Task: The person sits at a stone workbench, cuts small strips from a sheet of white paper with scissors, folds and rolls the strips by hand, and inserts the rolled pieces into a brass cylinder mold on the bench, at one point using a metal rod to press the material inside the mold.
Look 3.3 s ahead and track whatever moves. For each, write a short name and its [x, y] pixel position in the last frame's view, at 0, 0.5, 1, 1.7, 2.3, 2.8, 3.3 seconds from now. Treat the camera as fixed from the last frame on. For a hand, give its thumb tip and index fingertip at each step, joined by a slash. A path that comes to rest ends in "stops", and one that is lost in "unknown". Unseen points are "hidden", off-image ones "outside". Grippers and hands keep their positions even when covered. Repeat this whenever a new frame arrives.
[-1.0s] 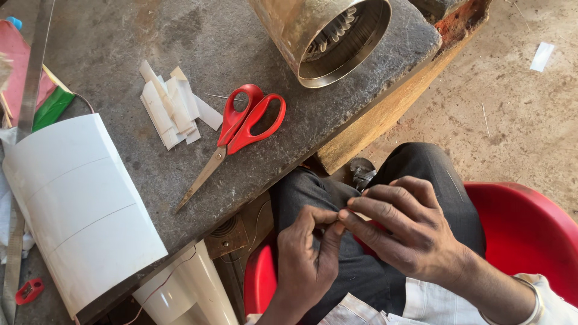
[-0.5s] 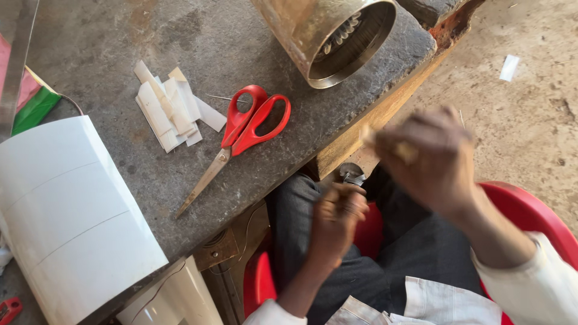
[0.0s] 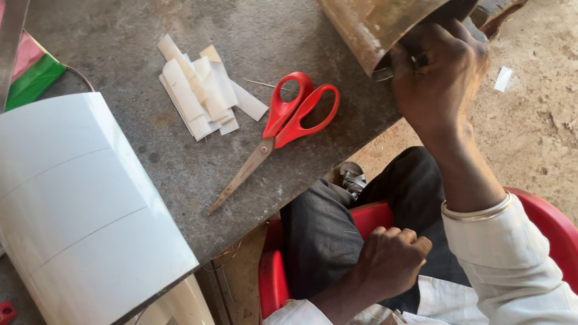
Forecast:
folded white paper strip: [420, 122] [418, 99] [416, 74] [394, 67] [379, 62] [378, 53] hidden
left hand: [423, 259]/[419, 252] [420, 265]/[420, 258] [402, 263]/[405, 261] [382, 260]/[387, 246] [368, 256]/[371, 239] [365, 259]/[367, 241] [366, 248]/[365, 233]
right hand: [399, 53]/[404, 50] [417, 43]/[413, 42] [396, 64]/[404, 60] [365, 56]/[379, 55] [367, 65]/[384, 56] [387, 63]/outside [396, 67]/[458, 10]

